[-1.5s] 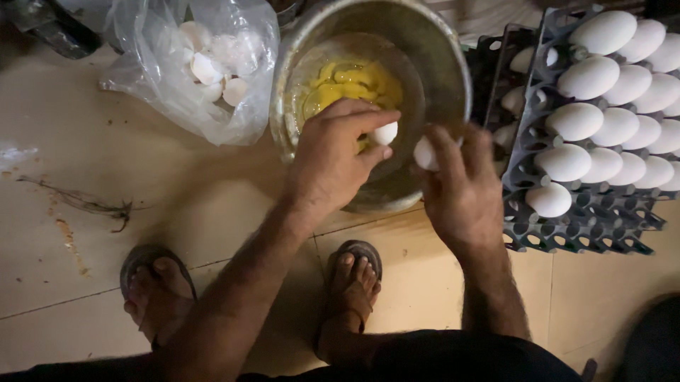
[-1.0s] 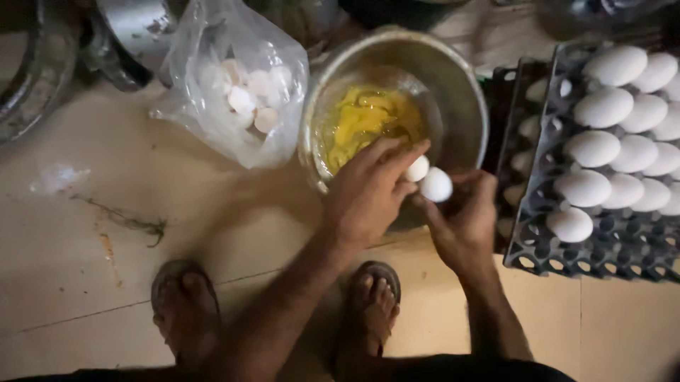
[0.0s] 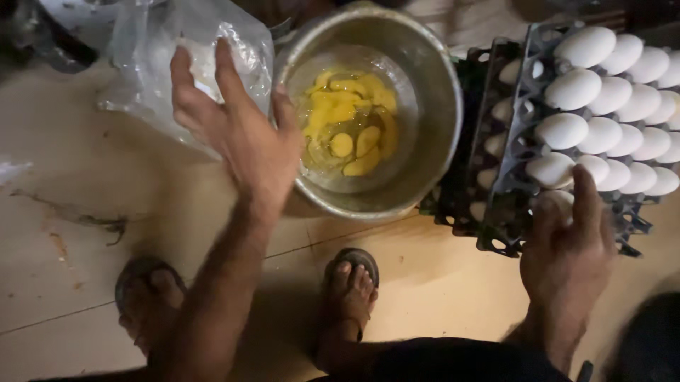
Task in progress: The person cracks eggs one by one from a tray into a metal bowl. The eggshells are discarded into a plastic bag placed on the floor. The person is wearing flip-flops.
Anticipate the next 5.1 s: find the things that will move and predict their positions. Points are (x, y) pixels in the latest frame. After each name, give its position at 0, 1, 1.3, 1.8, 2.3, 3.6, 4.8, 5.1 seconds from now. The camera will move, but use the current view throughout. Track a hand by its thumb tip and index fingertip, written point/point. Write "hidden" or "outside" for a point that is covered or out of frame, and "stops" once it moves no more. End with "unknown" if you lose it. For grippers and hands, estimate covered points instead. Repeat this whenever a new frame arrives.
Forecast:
white egg: (556, 205) (404, 172) (403, 158) (401, 167) (287, 120) hidden hidden hidden
clear plastic bag of eggshells: (191, 69) (191, 69) (191, 69) (191, 69) (191, 69) (220, 110) (219, 102) (227, 62)
left hand: (283, 106)/(229, 65) (414, 190)/(410, 151) (394, 176)/(400, 134) (386, 174)/(389, 134) (251, 126)/(195, 71) (302, 137)/(280, 97) (294, 137)/(273, 92) (277, 135)/(259, 109)
right hand: (543, 205)/(586, 170) (409, 186)/(416, 152) (434, 180)/(429, 147) (405, 196)/(427, 167) (385, 175)/(380, 131) (414, 184)/(403, 187) (412, 194)/(397, 194) (331, 120)/(315, 105)

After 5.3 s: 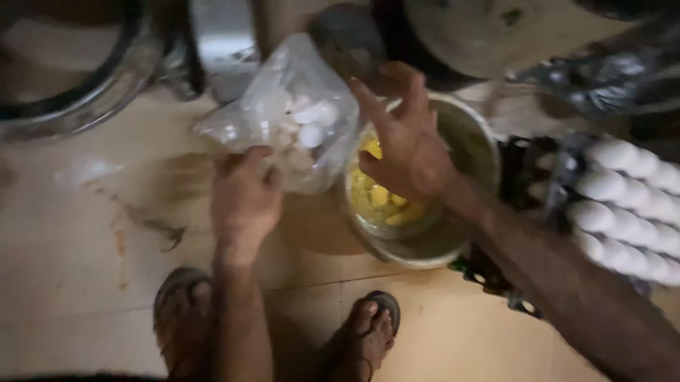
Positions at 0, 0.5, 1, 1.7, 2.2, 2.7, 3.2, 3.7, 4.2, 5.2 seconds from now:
white egg: hidden (677, 266) outside (458, 236) (442, 208) (417, 202) hidden hidden hidden hidden
white egg: (645, 269) (645, 269) (645, 269) (645, 269) (645, 269) (645, 269) (645, 269) (619, 290) (456, 235) (459, 222)
left hand: (279, 170)/(269, 153) (258, 152)/(248, 114) (326, 159)/(326, 140) (454, 243)/(460, 219) (431, 214)/(449, 189) (410, 208)/(416, 176) (302, 164)/(303, 142) (450, 232)/(444, 209) (453, 244)/(458, 221) (456, 231)/(473, 193)
right hand: (380, 153)/(382, 134) (659, 258)/outside outside (450, 241)/(471, 221) (451, 232)/(468, 202) (418, 222)/(439, 216) (654, 240)/(679, 230) (598, 287)/(626, 276) (449, 240)/(467, 217) (461, 237)/(472, 215)

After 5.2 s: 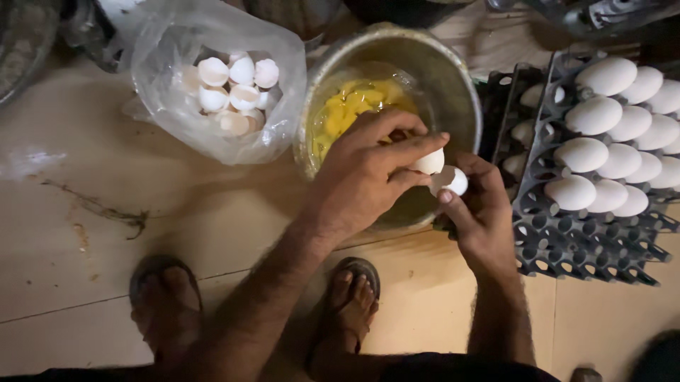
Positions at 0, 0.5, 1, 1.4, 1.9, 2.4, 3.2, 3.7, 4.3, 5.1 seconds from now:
white egg: (438, 172) (314, 117) hidden hidden hidden hidden hidden hidden hidden hidden
white egg: (632, 202) (632, 202) (632, 202) (632, 202) (632, 202) (632, 202) (632, 202) (632, 202) (655, 203) (443, 180)
clear plastic bag of eggshells: (221, 85) (221, 85) (221, 85) (221, 85) (221, 85) (221, 85) (226, 83) (235, 78) stops
left hand: (431, 183)/(446, 136) (278, 121)/(197, 52) (278, 108)/(252, 79) (275, 109)/(257, 84) (270, 106)/(258, 85) (186, 110)/(155, 89) (225, 126)/(183, 86) (215, 131)/(158, 96) (375, 135)/(373, 107) (446, 186)/(452, 160)
right hand: (444, 189)/(456, 162) (380, 171)/(381, 109) (381, 150)/(374, 128) (373, 151)/(364, 138) (373, 152)/(367, 141) (410, 124)/(415, 109) (276, 46)/(241, 41) (427, 142)/(399, 119) (657, 191)/outside (440, 189)/(460, 162)

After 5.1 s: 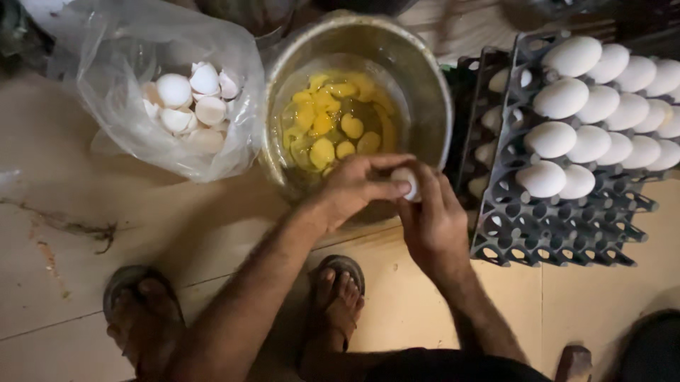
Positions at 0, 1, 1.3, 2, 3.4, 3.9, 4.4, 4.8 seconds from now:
white egg: (405, 184) (381, 169) (403, 168) (360, 162) hidden hidden hidden hidden
white egg: (575, 181) (575, 181) (575, 181) (575, 181) (391, 207) (394, 179) (386, 180) (368, 154)
left hand: (407, 190)/(414, 161) (380, 182)/(379, 146) (368, 167)/(370, 143) (309, 150)/(305, 123) (406, 187)/(411, 187) (399, 196)/(401, 153) (378, 192)/(385, 149) (370, 183)/(365, 120)
right hand: (401, 194)/(417, 165) (383, 184)/(383, 148) (400, 191)/(410, 152) (392, 163)/(379, 151) (385, 212)/(402, 177) (393, 191)/(404, 159) (385, 200)/(403, 171) (392, 183)/(408, 167)

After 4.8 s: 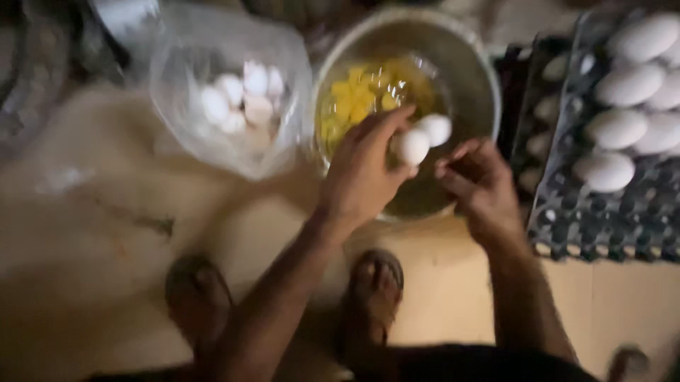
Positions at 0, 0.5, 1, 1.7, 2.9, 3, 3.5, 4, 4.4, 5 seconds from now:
white egg: (419, 141) (392, 138) (364, 113) hidden hidden hidden hidden hidden hidden hidden
white egg: (605, 171) (605, 171) (605, 171) (610, 165) (436, 158) (434, 158) (423, 157) (437, 159) (333, 130) hidden
left hand: (418, 171)/(417, 106) (396, 163)/(387, 114) (343, 142)/(318, 91) (378, 131)/(372, 93) (430, 165)/(440, 133) (431, 169)/(438, 135) (426, 176)/(426, 132) (428, 171)/(428, 129) (296, 146)/(226, 54) (374, 158)/(399, 106)
right hand: (438, 173)/(456, 157) (416, 133)/(422, 104) (431, 120)/(436, 112) (582, 159)/(665, 116) (431, 169)/(444, 131) (433, 168)/(444, 132) (446, 175)/(444, 141) (438, 178)/(472, 151) (411, 179)/(413, 139) outside

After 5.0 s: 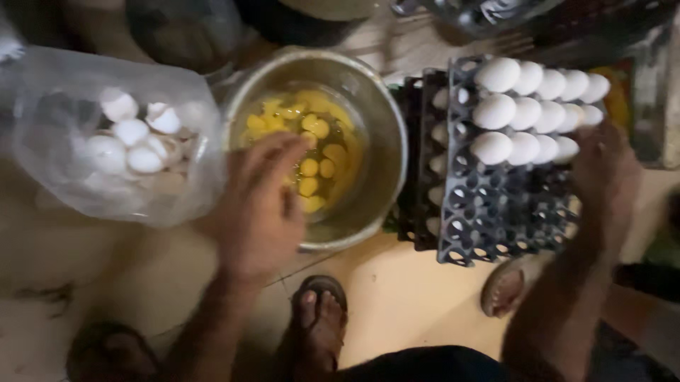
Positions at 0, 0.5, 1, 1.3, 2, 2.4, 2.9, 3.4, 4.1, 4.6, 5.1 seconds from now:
white egg: (591, 146) (381, 219) (359, 201) (359, 194) (374, 184) (362, 192) (163, 143) (123, 114) (123, 114) (123, 114) hidden
white egg: (565, 150) (565, 150) (565, 150) (565, 150) (565, 150) (567, 149) (569, 149) (570, 148) (370, 208) (357, 190) (296, 176)
left hand: (286, 193)/(302, 143) (357, 184)/(356, 191) (362, 211)/(366, 178) (359, 208)/(362, 171) (338, 195)/(338, 165) (344, 203)/(347, 165) (173, 173)/(90, 113) (312, 191)/(308, 146) (364, 217)/(372, 188) (353, 200)/(358, 164) (306, 177)/(304, 160)
right hand: (594, 137)/(597, 131) (370, 232)/(389, 199) (358, 208)/(367, 177) (354, 204)/(364, 172) (376, 194)/(372, 167) (373, 205)/(385, 174) (408, 194)/(406, 162) (577, 154)/(594, 130) (363, 217)/(375, 190) (358, 206)/(362, 171) (331, 206)/(342, 163)

